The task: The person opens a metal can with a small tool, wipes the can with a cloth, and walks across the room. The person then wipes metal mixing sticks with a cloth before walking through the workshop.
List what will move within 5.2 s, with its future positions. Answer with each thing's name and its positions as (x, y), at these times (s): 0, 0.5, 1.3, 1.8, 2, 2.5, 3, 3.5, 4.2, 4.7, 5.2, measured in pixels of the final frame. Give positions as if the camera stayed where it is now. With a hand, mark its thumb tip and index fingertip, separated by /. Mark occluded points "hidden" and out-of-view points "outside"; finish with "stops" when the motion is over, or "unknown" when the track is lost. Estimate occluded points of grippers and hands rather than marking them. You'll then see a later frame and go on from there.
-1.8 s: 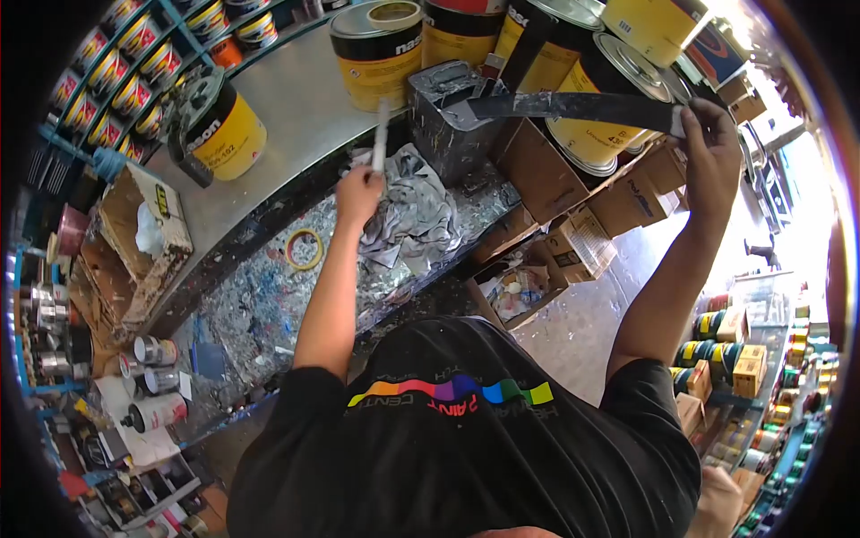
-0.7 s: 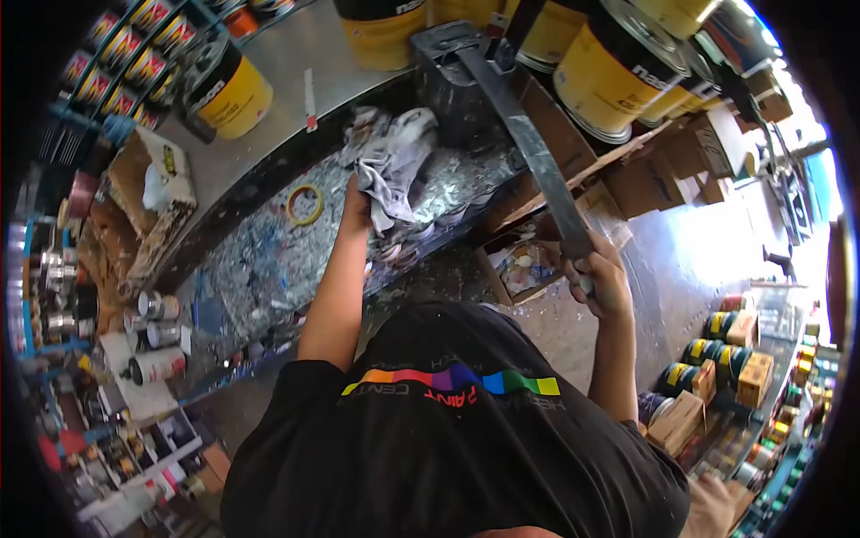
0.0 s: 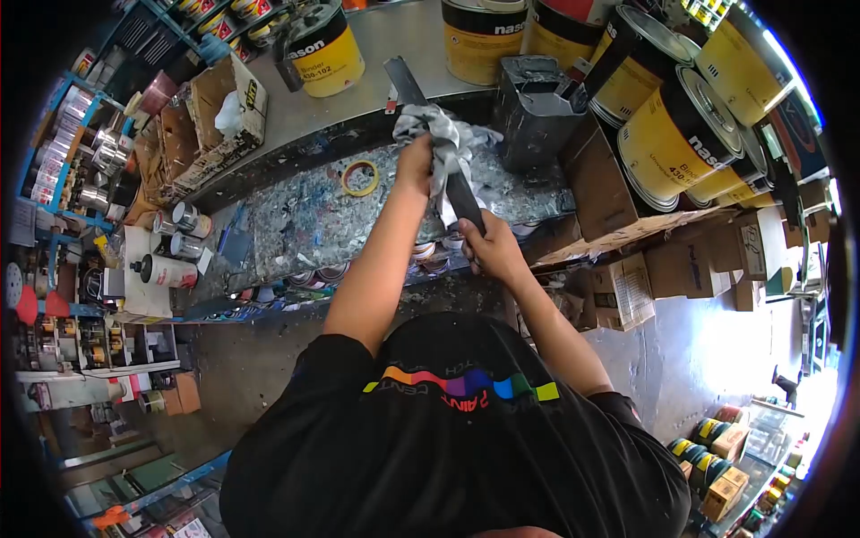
gray paint-stained cloth: (443, 145) (403, 104) (424, 109) (433, 117) (404, 90) (429, 102) (396, 183) (413, 218) (432, 228) stops
long dark metal mixing stick: (441, 148) (492, 194) (470, 205) (479, 201) (472, 180) (476, 142) (583, 59) (576, 51) (597, 92) (601, 100) (601, 100)
left hand: (438, 128)/(448, 131) (388, 81)/(407, 78) (423, 84)/(433, 87) (423, 97)/(432, 94) (399, 63)/(398, 56) (405, 64)/(408, 47) (387, 162)/(382, 145) (385, 188)/(408, 181) (410, 199)/(432, 197) (415, 203)/(434, 204) (421, 199)/(442, 201)
right hand: (461, 224)/(467, 234) (541, 300)/(545, 303) (489, 275)/(506, 268) (501, 275)/(515, 268) (521, 284)/(530, 274) (496, 177)/(502, 161) outside (604, 11)/(606, 8) (604, 74)/(623, 87) (619, 38)/(639, 29) (621, 9)/outside

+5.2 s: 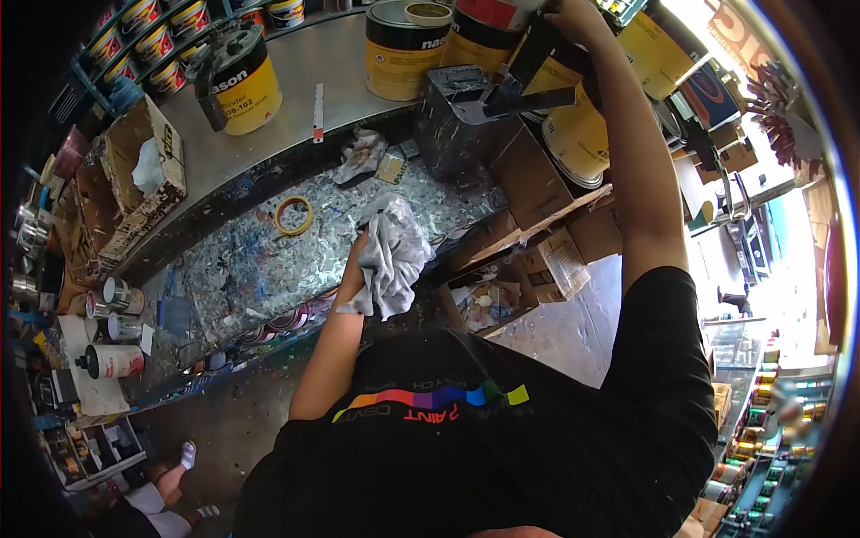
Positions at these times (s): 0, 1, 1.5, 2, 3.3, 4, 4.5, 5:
gray paint-stained cloth: (392, 253) (405, 255) (421, 264) (428, 267) (415, 261) (412, 264) (409, 216) (395, 203)
long dark metal mixing stick: (531, 101) (531, 101) (498, 66) (507, 75) stops
long dark metal mixing stick: (527, 61) (534, 63) (526, 86) (534, 66) (527, 89) (523, 88) (544, 94) (585, 152)
left hand: (371, 225)/(390, 223) (385, 225)/(402, 224) (397, 235)/(412, 235) (401, 239)/(417, 237) (394, 227)/(414, 229) (391, 229)/(411, 229) (365, 166)/(408, 167) (381, 191)/(351, 167)
right hand: (549, 17)/(547, 7) (545, 41)/(561, 30) (528, 43)/(529, 32) (529, 9)/(533, 5) (561, 68)/(551, 56) (546, 93)/(542, 70) (609, 103)/(612, 70) (648, 218)/(657, 186)

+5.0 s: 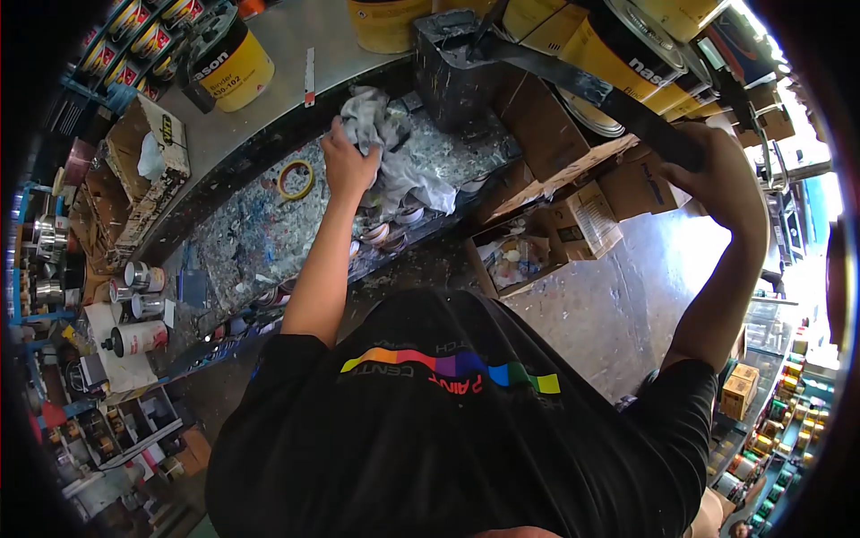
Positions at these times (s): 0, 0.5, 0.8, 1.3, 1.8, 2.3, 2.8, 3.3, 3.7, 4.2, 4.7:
gray paint-stained cloth: (394, 159) (412, 173) (410, 168) (404, 145) (370, 153) (320, 131) (384, 139) (314, 109) (379, 114) (316, 154) (331, 202)
long dark metal mixing stick: (591, 91) (572, 124) (555, 126) (364, 103) (356, 123) (424, 166) (346, 107) (402, 178) (418, 142) (500, 47) outside
left hand: (378, 147)/(344, 126) (392, 167)/(378, 164) (373, 140)/(375, 137) (344, 136)/(367, 122) (361, 103)/(357, 102) (276, 72)/(277, 76) (371, 113)/(374, 110) (296, 57)/(299, 61) (354, 52)/(349, 52) (230, 116)/(252, 100) (285, 162)/(299, 152)
right hand: (669, 170)/(680, 133) (624, 214)/(629, 203) (591, 234)/(593, 225) (421, 204)/(432, 203) (394, 212)/(405, 208) (487, 270)/(490, 248) (394, 196)/(410, 195) (451, 256)/(455, 246) (417, 172)/(430, 132) (478, 59)/(498, 26) outside

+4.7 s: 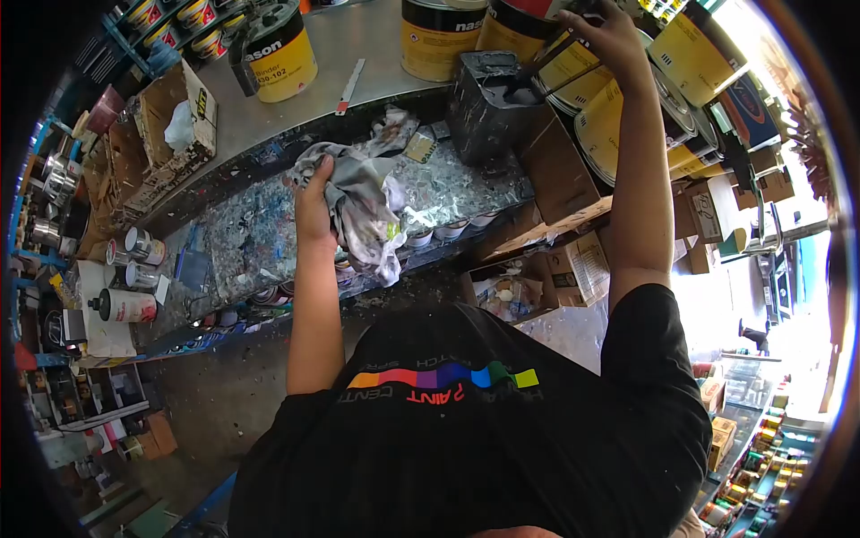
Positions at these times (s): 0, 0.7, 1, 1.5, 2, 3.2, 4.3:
gray paint-stained cloth: (360, 208) (401, 222) (437, 216) (456, 200) (412, 222) (429, 194) (419, 142)
long dark metal mixing stick: (544, 56) (564, 80) (607, 76) (602, 163) (583, 186) (387, 141) (440, 132)
long dark metal mixing stick: (564, 34) (557, 64) stops
left hand: (325, 161)/(339, 154) (377, 174)/(401, 177) (416, 167)/(438, 173) (452, 175)/(435, 169) (397, 204)/(380, 185) (409, 166)/(424, 169) (406, 123)/(422, 124)
right hand: (566, 11)/(581, 1) (597, 57)/(601, 47) (675, 72)/(682, 47) (648, 229)/(653, 202) (614, 280)/(612, 255) (428, 224)/(437, 219) (472, 226)/(488, 204)

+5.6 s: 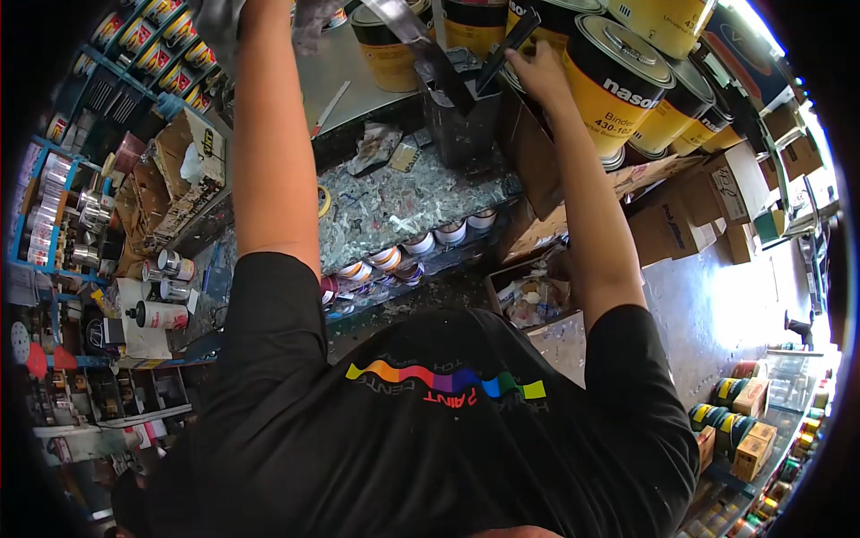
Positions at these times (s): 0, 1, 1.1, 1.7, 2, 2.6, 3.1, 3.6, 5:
gray paint-stained cloth: (309, 19) (449, 16) (475, 18) (408, 151) (456, 204) (517, 185) (520, 168) (408, 167) (395, 205)
long dark metal mixing stick: (423, 47) (499, 45) (501, 62) (499, 46) stops
notched silver metal mixing stick: hidden hidden hidden (530, 87) (533, 132) (520, 142) (539, 249) (490, 222) hidden
left hand: outside (520, 3)/outside (537, 9)/outside (385, 111)/(403, 122) (417, 156)/(449, 173) (525, 162)/(526, 162) (529, 145)/(527, 140) (413, 154)/(406, 144) (381, 183)/(381, 179)
right hand: (508, 49)/(526, 40) (507, 47)/(516, 43) (518, 34)/(529, 29) (576, 78)/(588, 77) (574, 159)/(581, 150) (494, 213)/(493, 229) (540, 312)/(549, 337) (545, 281)/(548, 292) (516, 61)/(541, 30)

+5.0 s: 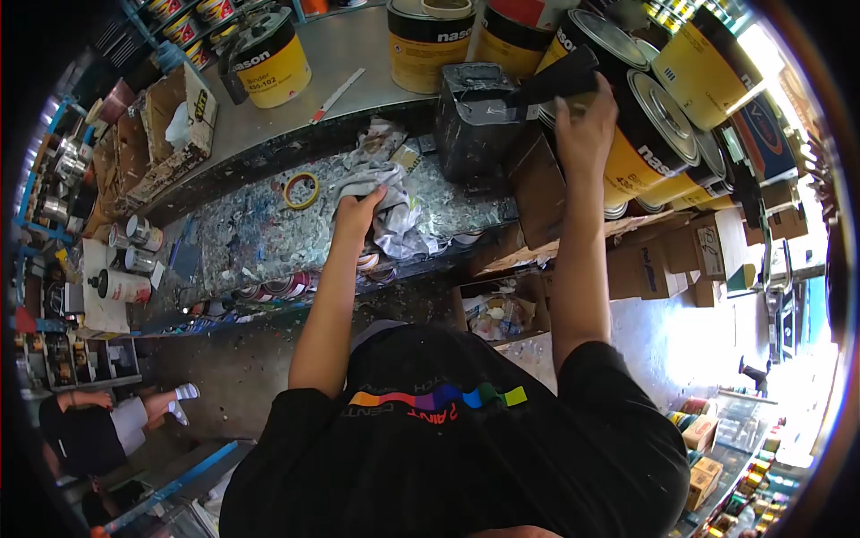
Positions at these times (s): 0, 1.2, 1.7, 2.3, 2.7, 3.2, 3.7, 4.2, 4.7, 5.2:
gray paint-stained cloth: (387, 208) (425, 189) (425, 189) hidden hidden hidden hidden hidden hidden hidden
left hand: (383, 188)/(382, 182) (224, 354)/(223, 340) (159, 440)/(163, 429) (134, 419)/(140, 405) (131, 419)/(136, 414) (153, 419)/(158, 423) (145, 408)/(151, 409) (125, 377)/(130, 377) (129, 400)/(128, 397) (130, 427)/(130, 424)
right hand: (561, 101)/(596, 78) (258, 350)/(261, 342) (142, 359)/(149, 389) (126, 379)/(129, 379) (113, 382)/(113, 379) (105, 339)/(108, 336) (105, 331)/(108, 329) (93, 372)/(96, 373) (94, 415)/(96, 416) (112, 421)/(113, 417)

